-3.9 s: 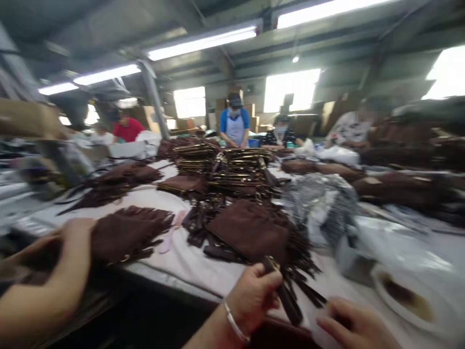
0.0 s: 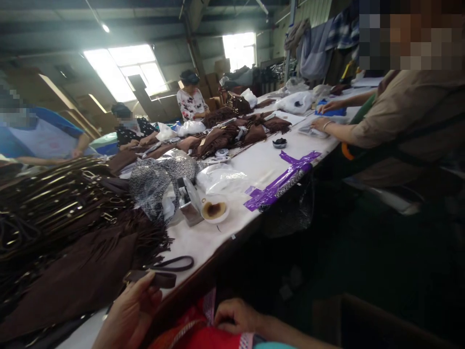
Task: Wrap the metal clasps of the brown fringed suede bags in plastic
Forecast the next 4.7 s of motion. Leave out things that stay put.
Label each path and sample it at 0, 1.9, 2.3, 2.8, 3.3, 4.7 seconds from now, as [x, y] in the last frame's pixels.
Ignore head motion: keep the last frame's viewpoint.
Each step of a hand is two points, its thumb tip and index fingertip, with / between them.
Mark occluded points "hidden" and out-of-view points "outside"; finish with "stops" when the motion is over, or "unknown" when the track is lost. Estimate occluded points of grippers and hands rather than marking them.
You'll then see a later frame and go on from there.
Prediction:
brown fringed suede bag with wrist strap: hidden hidden hidden hidden [6, 313] [22, 309]
clear plastic sleeve: hidden hidden hidden hidden [119, 302] [122, 336]

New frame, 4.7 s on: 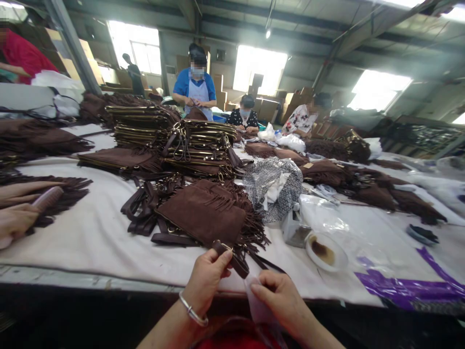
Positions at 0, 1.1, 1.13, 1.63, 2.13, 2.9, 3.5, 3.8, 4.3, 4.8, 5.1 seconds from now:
clear plastic sleeve: [257, 301] [253, 303] [253, 303] [253, 303] [246, 296] [264, 328] [270, 317] [250, 300] [238, 301] [233, 293] [229, 294]
left hand: [234, 251]/[234, 255] [231, 252]/[232, 253] [231, 252]/[233, 254] [231, 256]/[233, 259] [238, 264]/[237, 270] [230, 251]/[234, 256] [231, 257]/[232, 262] [225, 261]/[225, 268] [218, 259]/[220, 268] [215, 266]/[219, 274] [205, 262]/[207, 270]
right hand: [253, 286]/[261, 298] [250, 290]/[259, 302] [250, 290]/[259, 302] [249, 289]/[257, 301] [246, 287]/[244, 291] [267, 327]/[269, 335] [250, 276]/[252, 290] [228, 257]/[228, 270] [230, 274]/[238, 288] [219, 259]/[223, 270] [219, 269]/[222, 275]

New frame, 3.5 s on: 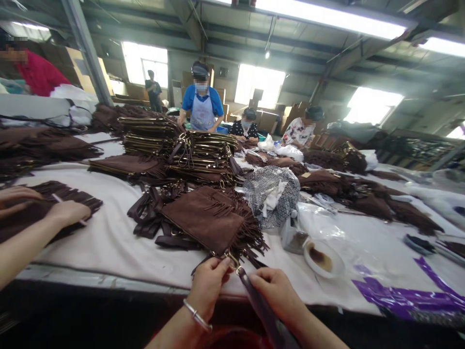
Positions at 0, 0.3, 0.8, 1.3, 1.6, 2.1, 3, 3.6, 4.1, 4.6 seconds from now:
clear plastic sleeve: [267, 315] [249, 299] [238, 300] [233, 292] [230, 292] [231, 291] [203, 304] [210, 300] [211, 293] [219, 265]
left hand: [232, 257]/[232, 263] [226, 261]/[226, 269] [220, 260]/[221, 269] [217, 266]/[220, 274] [207, 262]/[209, 270] [214, 264]/[214, 266] [216, 259]/[219, 271] [215, 269]/[223, 286] [218, 255]/[224, 268] [217, 269]/[217, 287]
right hand: [250, 276]/[251, 290] [229, 258]/[228, 271] [230, 274]/[237, 289] [220, 259]/[224, 271] [220, 269]/[222, 275] [218, 256]/[223, 267] [213, 241]/[219, 247] [219, 238]/[224, 245] [218, 245]/[224, 254] [221, 243]/[225, 252]

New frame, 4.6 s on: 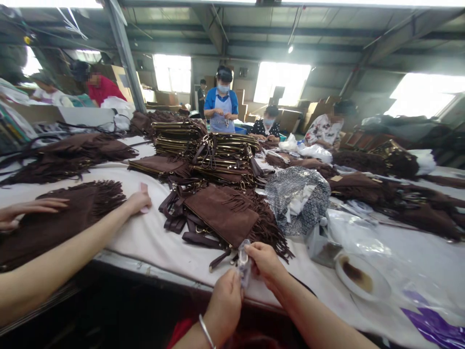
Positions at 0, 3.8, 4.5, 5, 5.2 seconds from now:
brown fringed suede bag with wrist strap: [229, 214] hidden [228, 223] stops
clear plastic sleeve: [243, 267] hidden [229, 279] [228, 282] [225, 284]
right hand: [245, 244]/[248, 254] [277, 285]/[281, 303] [230, 289]/[233, 303] [229, 292]/[225, 290] [226, 289]/[222, 274]

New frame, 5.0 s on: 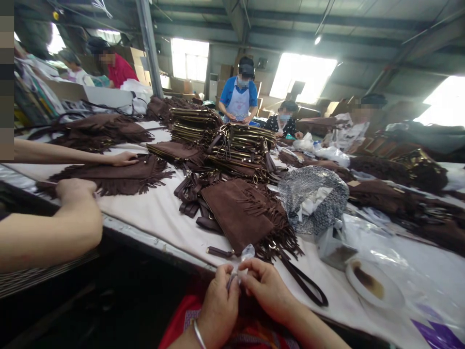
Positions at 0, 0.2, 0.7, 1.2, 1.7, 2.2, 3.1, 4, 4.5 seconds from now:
left hand: [235, 277]/[236, 270] [235, 278]/[235, 269] [233, 278]/[235, 269] [238, 273]/[238, 289] [234, 275]/[235, 290] [237, 277]/[242, 288] [236, 276]/[237, 293] [235, 272]/[241, 289] [236, 274]/[239, 294]
right hand: [243, 276]/[239, 273] [240, 272]/[236, 259] [241, 270]/[237, 255] [242, 271]/[239, 256] [251, 279]/[249, 256] [243, 274]/[240, 256] [247, 280]/[244, 257] [254, 283]/[252, 264] [245, 277]/[250, 291]

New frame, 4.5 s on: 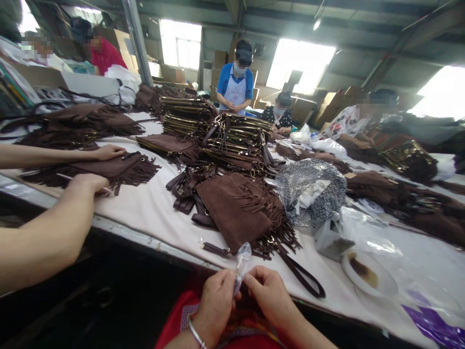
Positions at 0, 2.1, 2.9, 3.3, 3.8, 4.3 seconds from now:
brown fringed suede bag with wrist strap: [238, 207] [237, 220] stops
clear plastic sleeve: [240, 268] [225, 301] [219, 316] [226, 296] stops
left hand: [233, 271]/[238, 291] [228, 303]/[228, 329] [222, 298]/[225, 308] [217, 300]/[218, 315] [222, 313]/[225, 320] [226, 313]/[227, 317]

